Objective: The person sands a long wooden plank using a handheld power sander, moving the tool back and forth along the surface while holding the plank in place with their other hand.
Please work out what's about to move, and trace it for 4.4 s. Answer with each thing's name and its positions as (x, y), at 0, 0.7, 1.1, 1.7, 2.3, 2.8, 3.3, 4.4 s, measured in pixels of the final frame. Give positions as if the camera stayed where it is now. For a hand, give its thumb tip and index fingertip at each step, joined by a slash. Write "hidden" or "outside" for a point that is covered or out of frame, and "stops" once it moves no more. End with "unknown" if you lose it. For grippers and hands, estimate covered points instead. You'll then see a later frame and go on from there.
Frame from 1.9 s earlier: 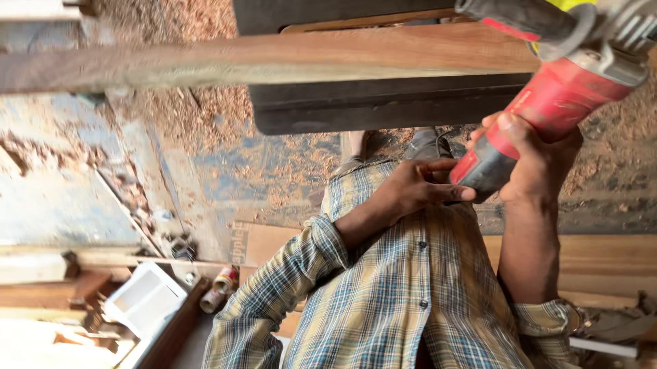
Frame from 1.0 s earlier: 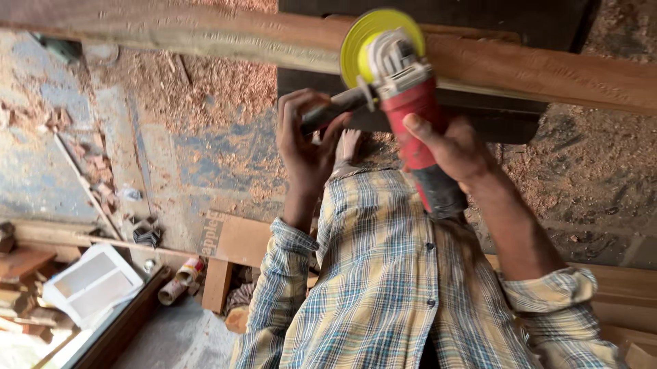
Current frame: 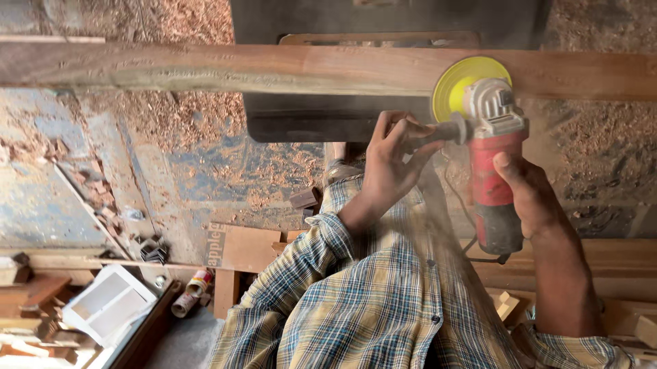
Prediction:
red angle grinder with yellow sanding disc: (495, 146) (475, 118) (393, 104) (379, 105) (471, 122) (548, 120) (378, 96) (524, 97)
left hand: (439, 147)/(427, 129) (418, 120)/(405, 105) (337, 119)/(320, 114) (330, 124)/(311, 120) (419, 132)/(398, 117) (493, 120)/(474, 104) (338, 126)/(319, 121) (482, 105)/(463, 89)
right hand: (504, 156)/(482, 165) (480, 127)/(466, 140) (398, 114)/(396, 132) (385, 121)/(380, 133) (479, 135)/(463, 125) (546, 133)/(525, 144) (400, 104)/(378, 114) (530, 114)/(512, 114)

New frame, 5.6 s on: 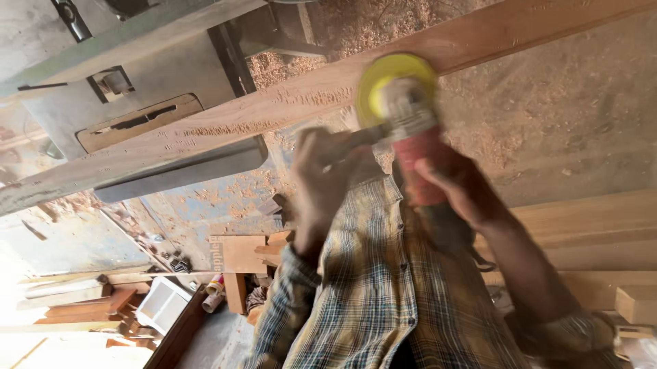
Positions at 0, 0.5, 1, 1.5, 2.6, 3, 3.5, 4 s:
red angle grinder with yellow sanding disc: (416, 141) (448, 106) (363, 111) (282, 152) (562, 104) (506, 95) (454, 115) (398, 132)
left hand: (367, 149)/(356, 138) (390, 104)/(373, 89) (312, 121)/(295, 108) (242, 178)/(226, 174) (503, 76)/(496, 54) (452, 77)/(439, 56) (401, 107)/(385, 88) (345, 136)/(331, 127)
right hand: (426, 164)/(414, 166) (454, 132)/(432, 149) (374, 138)/(367, 143) (297, 172)/(309, 176) (565, 124)/(531, 118) (520, 120)/(481, 119) (471, 138)/(444, 141) (433, 146)/(418, 148)

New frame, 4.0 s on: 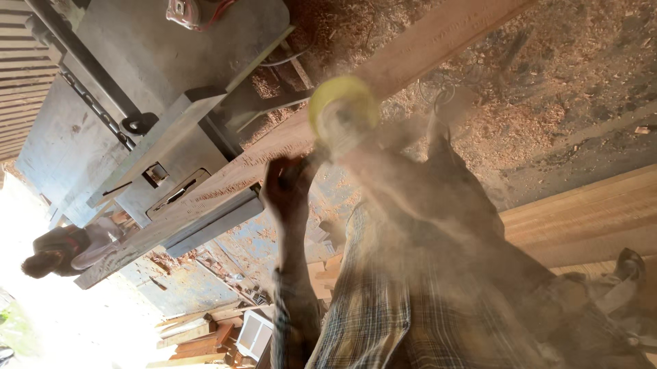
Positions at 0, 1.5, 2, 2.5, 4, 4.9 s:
red angle grinder with yellow sanding disc: (357, 152) (485, 56) (473, 55) (438, 117) (277, 244) (264, 238)
left hand: (312, 166)/(298, 161) (410, 54)/(393, 42) (386, 64)/(382, 53) (384, 123)/(366, 109) (267, 263)/(263, 260) (254, 258)/(250, 257)
right hand: (382, 159)/(383, 161) (482, 91)/(469, 104) (491, 84)/(475, 97) (449, 149)/(447, 150) (275, 254)/(293, 247) (262, 248)/(276, 231)

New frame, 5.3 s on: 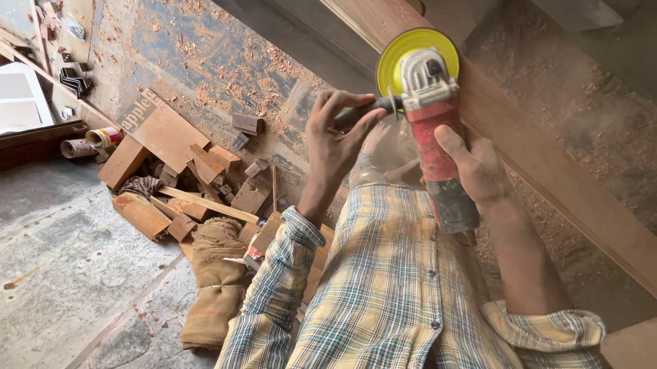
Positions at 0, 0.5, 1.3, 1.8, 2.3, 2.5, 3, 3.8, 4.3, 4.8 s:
red angle grinder with yellow sanding disc: (432, 120) (469, 147) (379, 110) (329, 77) (371, 111) (393, 120) (359, 119) (217, 22) (255, 72) (272, 87)
left hand: (382, 116)/(370, 103) (416, 138)/(402, 123) (327, 111)/(314, 97) (274, 81)/(262, 72) (317, 115)/(305, 102) (338, 114)/(327, 100) (298, 116)/(285, 96) (149, 22)/(130, 4) (190, 69)/(177, 47) (209, 86)/(195, 67)
right hand: (443, 129)/(428, 127) (478, 157)/(462, 152) (389, 119)/(384, 128) (335, 83)/(339, 96) (383, 121)/(376, 129) (408, 131)/(398, 135) (373, 133)/(368, 131) (224, 30)/(234, 39) (266, 81)/(273, 84) (284, 101)/(290, 96)

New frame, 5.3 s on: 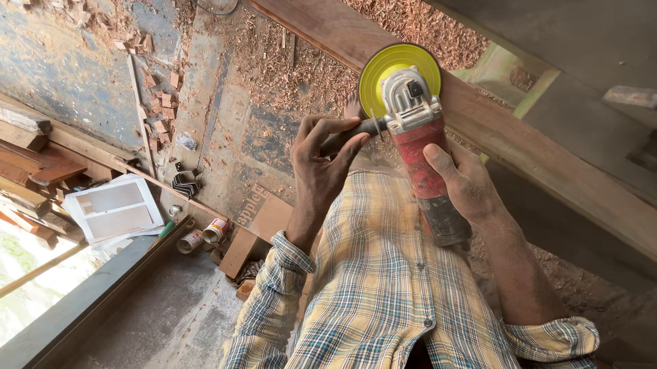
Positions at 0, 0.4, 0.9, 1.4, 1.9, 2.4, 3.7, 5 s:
red angle grinder with yellow sanding disc: (417, 136) (420, 143) (418, 152) (418, 158) (428, 171) (535, 200) outside outside
left hand: (367, 139)/(355, 124) (370, 141)/(359, 125) (368, 145)/(359, 128) (369, 147)/(361, 129) (379, 153)/(375, 135) (537, 152)/(545, 129) outside outside
right hand: (430, 147)/(414, 142) (434, 153)/(418, 146) (431, 161)/(414, 155) (431, 169)/(412, 168) (440, 181)/(423, 172) (542, 227)/(522, 205) outside/(630, 213) outside

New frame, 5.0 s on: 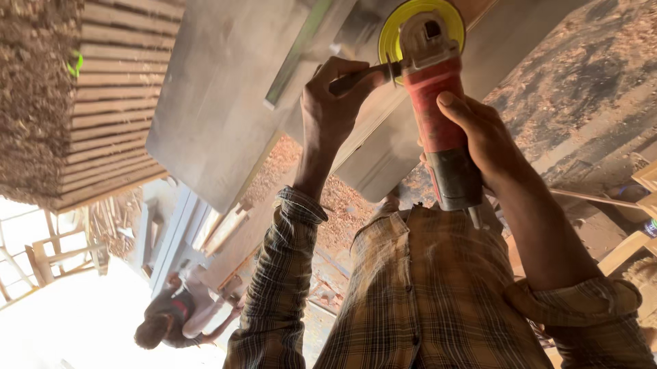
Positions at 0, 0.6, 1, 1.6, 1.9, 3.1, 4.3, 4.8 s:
red angle grinder with yellow sanding disc: (432, 87) (428, 89) (420, 89) (403, 129) (362, 157) (306, 266) (312, 264) (304, 283)
left hand: (374, 78)/(363, 71) (373, 82)/(358, 78) (366, 86)/(351, 84) (352, 128)/(343, 122) (319, 170)/(316, 167) (298, 293)/(296, 290) (304, 289)/(299, 291) (293, 307)/(294, 300)
right hand: (445, 96)/(427, 115) (441, 99)/(423, 119) (434, 102)/(417, 120) (419, 128)/(407, 147) (378, 139)/(378, 161) (306, 268)/(329, 260) (316, 270)/(337, 264) (298, 298)/(318, 289)

